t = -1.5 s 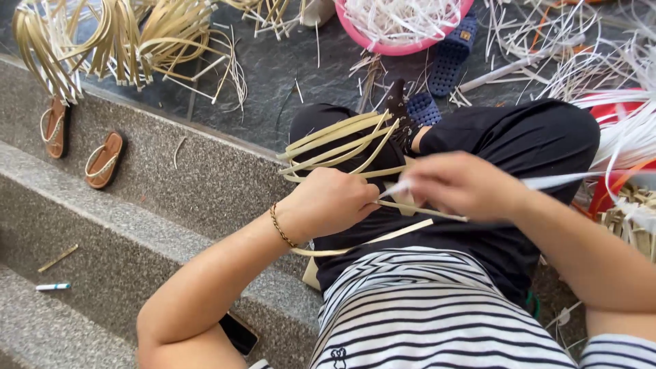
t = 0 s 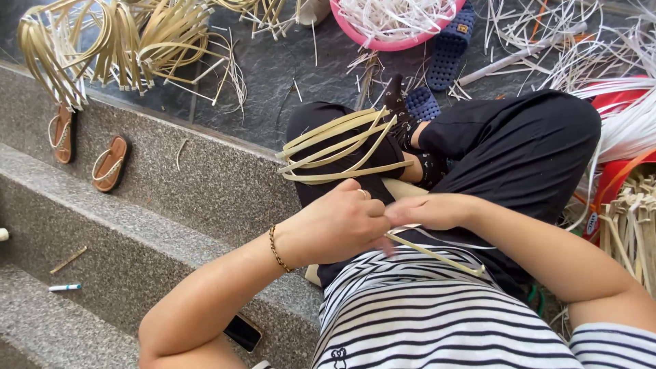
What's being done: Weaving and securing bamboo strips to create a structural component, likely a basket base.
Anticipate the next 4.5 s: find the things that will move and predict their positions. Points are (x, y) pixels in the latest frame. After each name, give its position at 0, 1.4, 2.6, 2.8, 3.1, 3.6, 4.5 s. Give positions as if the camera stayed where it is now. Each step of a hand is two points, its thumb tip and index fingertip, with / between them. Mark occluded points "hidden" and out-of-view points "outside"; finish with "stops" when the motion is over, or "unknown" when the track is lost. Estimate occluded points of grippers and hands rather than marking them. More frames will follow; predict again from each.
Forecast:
D-shaped bamboo frame: (395, 241) (368, 226) (371, 230) (373, 220) (379, 224) (381, 219) (359, 217)
white binding strip: (441, 238) (388, 221) (397, 227) (414, 185) (401, 203) (410, 188) (411, 183)
left hand: (387, 249)/(373, 236) (375, 208)/(369, 208) (386, 212)/(379, 215) (382, 203)/(377, 203) (385, 210)/(376, 211) (394, 218)/(382, 216) (382, 214)/(370, 209)
right hand: (392, 216)/(380, 218) (393, 232)/(385, 233) (404, 234)/(402, 241) (420, 196)/(415, 201) (408, 206)/(404, 210) (418, 191)/(413, 196) (418, 195)/(412, 201)

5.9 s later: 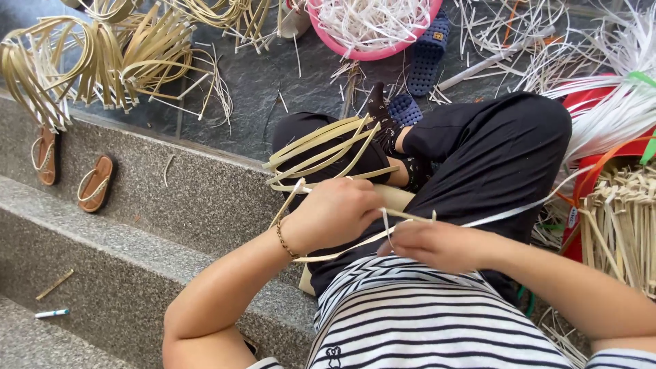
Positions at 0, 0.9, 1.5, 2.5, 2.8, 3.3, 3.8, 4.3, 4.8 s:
D-shaped bamboo frame: (343, 220) (347, 223) (336, 225) (338, 223) (332, 227) (330, 222) (322, 224) (317, 222) (317, 221)
white binding strip: (387, 228) (394, 210) (393, 227) (399, 209) (393, 231) (396, 209) (400, 199) (394, 223) (396, 213)
left hand: (379, 214)/(373, 210) (386, 227)/(379, 223) (383, 220)/(371, 218) (392, 230)/(390, 222) (388, 223)/(379, 218) (388, 228)/(387, 221) (388, 224)/(382, 218) (387, 217)/(378, 212) (383, 205)/(382, 200)
right hand: (400, 244)/(387, 243) (400, 226)/(400, 230) (415, 232)/(403, 229) (405, 214)/(403, 222) (405, 241)/(397, 244) (403, 216)/(400, 223) (407, 209)/(401, 212) (410, 245)/(401, 248) (408, 233)/(402, 237)

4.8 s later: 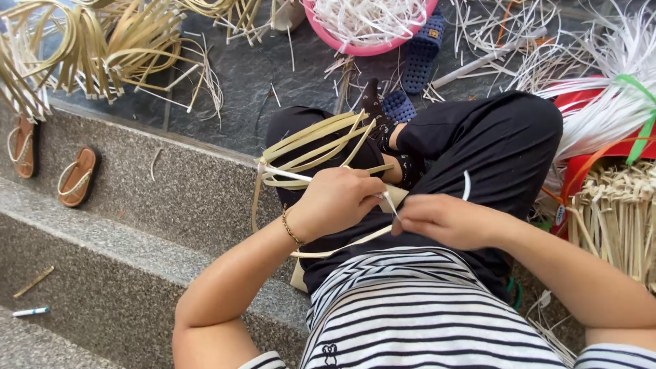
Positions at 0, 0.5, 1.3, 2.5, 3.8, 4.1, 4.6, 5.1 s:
D-shaped bamboo frame: (313, 215) (310, 208) (318, 210) (296, 247) (288, 229) (287, 226) (290, 224) (289, 232)
white binding strip: (393, 207) (383, 187) (308, 153) (347, 160) (361, 237) (374, 179) (394, 227) (377, 170)
left hand: (379, 198)/(378, 194) (376, 194)/(377, 188) (353, 173)/(354, 167) (318, 219)/(326, 217) (358, 200)/(365, 191) (362, 202)/(370, 194) (378, 200)/(369, 192) (371, 209)/(365, 211)
right hand: (405, 226)/(398, 231) (402, 191)/(399, 192) (377, 196)/(370, 163) (332, 230)/(324, 217) (382, 197)/(381, 201) (376, 164)/(375, 180) (402, 222)/(386, 213) (377, 174)/(382, 187)

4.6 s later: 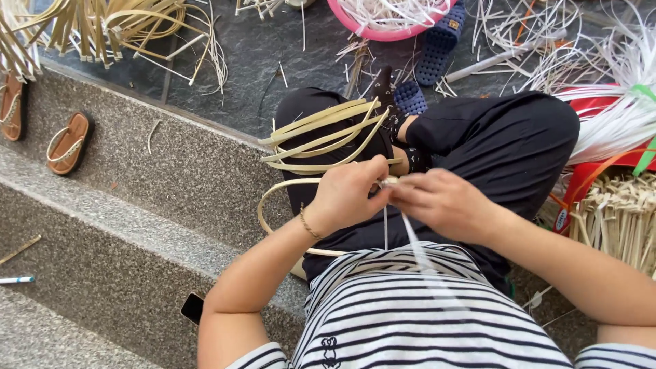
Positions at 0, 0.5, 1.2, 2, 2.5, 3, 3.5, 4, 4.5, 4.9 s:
D-shaped bamboo frame: (297, 210) (297, 218) (304, 215) (300, 223) (301, 220) (304, 221) (308, 225) (304, 221) (371, 213) (472, 62)
white binding strip: (405, 220) (392, 161) (390, 166) (386, 207) (388, 198) (389, 200) (388, 211) (383, 203) (397, 198) (427, 154)
green-handled scissors: hidden hidden hidden hidden hidden hidden hidden hidden (530, 279) (512, 270)
left hand: (391, 192)/(382, 183) (384, 201)/(378, 202) (388, 190)/(385, 185) (380, 191)/(382, 183) (390, 200)/(383, 192) (387, 203)/(379, 197) (379, 199)/(379, 189) (369, 188)/(378, 179) (363, 184)/(378, 159) (387, 60)/(376, 55)
right hand: (413, 217)/(398, 206) (391, 165)/(393, 179) (399, 169)/(389, 186) (404, 191)/(390, 180) (394, 177)/(395, 181) (388, 187)/(383, 189) (387, 186)/(386, 177) (384, 204)/(382, 201) (540, 243)/(544, 235) (500, 272)/(523, 259)

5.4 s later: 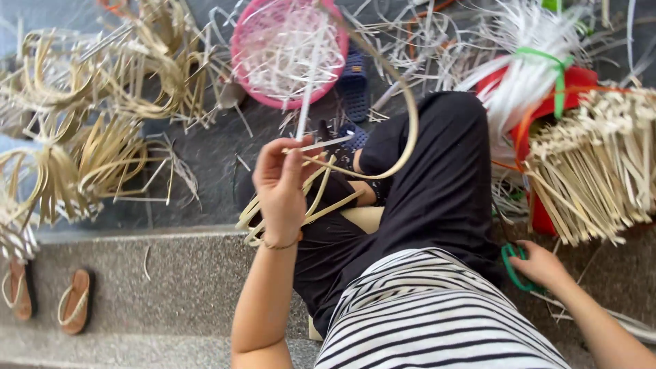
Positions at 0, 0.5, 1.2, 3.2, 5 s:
D-shaped bamboo frame: (359, 103) (383, 107) (377, 120) (235, 282) (235, 282)
white binding strip: (323, 145) (342, 160) (332, 173) hidden hidden
green-handled scissors: (512, 256) (419, 233) (387, 231) hidden hidden
left hand: (292, 151)/(294, 144) (320, 171)/(322, 162) (310, 186)/(308, 174) (92, 331)/(90, 309) unknown
right hand: (503, 260)/(520, 239) (419, 259)/(417, 221) (386, 255)/(391, 217) (401, 207)/(392, 174) unknown

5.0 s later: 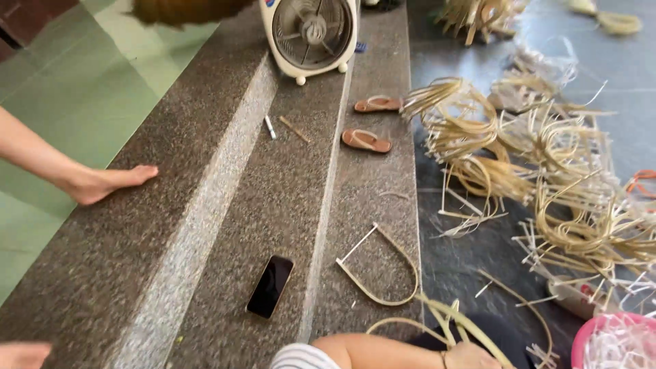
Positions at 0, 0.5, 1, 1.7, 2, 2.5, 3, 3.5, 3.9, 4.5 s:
bunch of curved bamboo strips: hidden (470, 295) (481, 313) (473, 310) (475, 309) (495, 315) (495, 315) (495, 315) (499, 315) (496, 306)
long curved bamboo strip: hidden (387, 288) (381, 291) (373, 276) (380, 281) (390, 349) stops
curved bamboo strip: (525, 304) (525, 304) (525, 304) (563, 248) (554, 247) (517, 360) outside outside outside (493, 365)

